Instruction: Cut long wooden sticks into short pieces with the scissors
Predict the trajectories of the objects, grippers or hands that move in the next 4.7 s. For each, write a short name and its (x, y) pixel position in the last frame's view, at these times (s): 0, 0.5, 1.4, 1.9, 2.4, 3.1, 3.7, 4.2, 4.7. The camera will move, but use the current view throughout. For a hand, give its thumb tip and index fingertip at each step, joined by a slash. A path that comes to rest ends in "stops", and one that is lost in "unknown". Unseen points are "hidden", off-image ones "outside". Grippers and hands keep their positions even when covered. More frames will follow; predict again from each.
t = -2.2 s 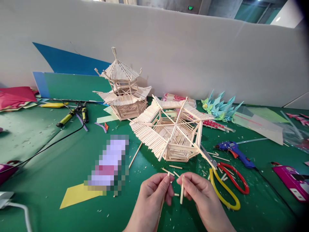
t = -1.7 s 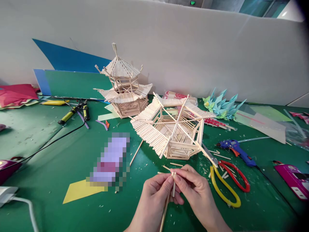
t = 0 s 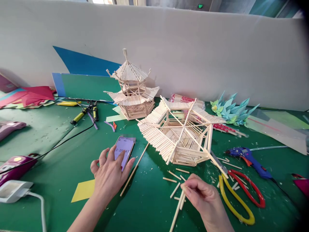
long wooden stick: (178, 209) (177, 215) (180, 194) (183, 192) (184, 190) (184, 190) (185, 195) (185, 192) (168, 186)
short wooden stick piece: (183, 198) (185, 199) (187, 182) (188, 184) (188, 183) (188, 183) (191, 183) (190, 182) (184, 187)
left hand: (130, 159)/(125, 153) (180, 197)/(188, 208) (190, 190)/(190, 206) (190, 192)/(190, 210) (189, 189)/(188, 208) (190, 190)/(189, 209) (189, 191)/(195, 197) (191, 192)/(195, 198) (172, 192)/(173, 191)
right hand: (183, 188)/(184, 195) (187, 186)/(188, 195) (190, 183)/(184, 178) (187, 179)/(183, 187) (187, 181)/(184, 189) (186, 178)/(192, 195) (188, 174)/(194, 189) (190, 174)/(193, 189) (185, 184)/(187, 192)

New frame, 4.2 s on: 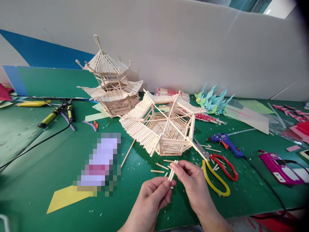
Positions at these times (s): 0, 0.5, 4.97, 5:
scissors with red and yellow handles: (211, 166) (211, 166) (186, 205) (186, 205)
long wooden stick: (169, 181) (153, 179) (171, 192) (171, 191)
short wooden stick piece: (174, 171) (170, 177) (173, 176) (173, 176)
left hand: (174, 180)/(179, 185) (156, 183)/(158, 183) (172, 198)/(179, 210) (172, 197)/(179, 208)
right hand: (174, 163)/(177, 177) (171, 174)/(173, 181) unknown

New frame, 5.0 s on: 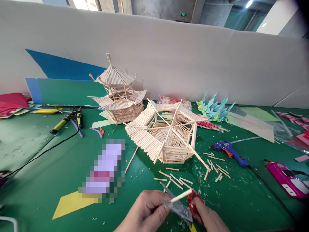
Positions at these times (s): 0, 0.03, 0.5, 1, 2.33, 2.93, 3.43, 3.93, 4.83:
scissors with red and yellow handles: (189, 216) (189, 216) (190, 215) (190, 212) hidden hidden hidden (217, 210) (218, 192)
long wooden stick: (174, 200) (174, 199) (174, 198) (173, 189) (173, 194) (174, 191) (174, 190) (155, 183) hidden
left hand: (175, 205)/(182, 218) (175, 204)/(182, 217) (174, 202)/(179, 221) (169, 197)/(177, 203) (173, 198)/(178, 211) (173, 195)/(178, 206) (173, 195)/(176, 205) (157, 189)/(158, 194) unknown

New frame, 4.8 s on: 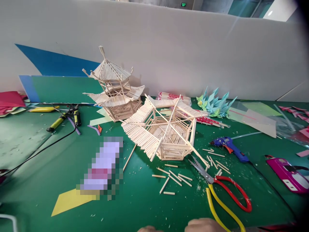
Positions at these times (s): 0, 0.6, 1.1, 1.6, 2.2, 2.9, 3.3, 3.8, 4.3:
long wooden stick: hidden hidden (157, 189) (160, 199) (164, 203) (164, 206) (168, 193) (169, 189) (169, 189)
short wooden stick piece: hidden hidden (182, 187) (171, 185) (169, 185) (170, 182) (173, 182) stops

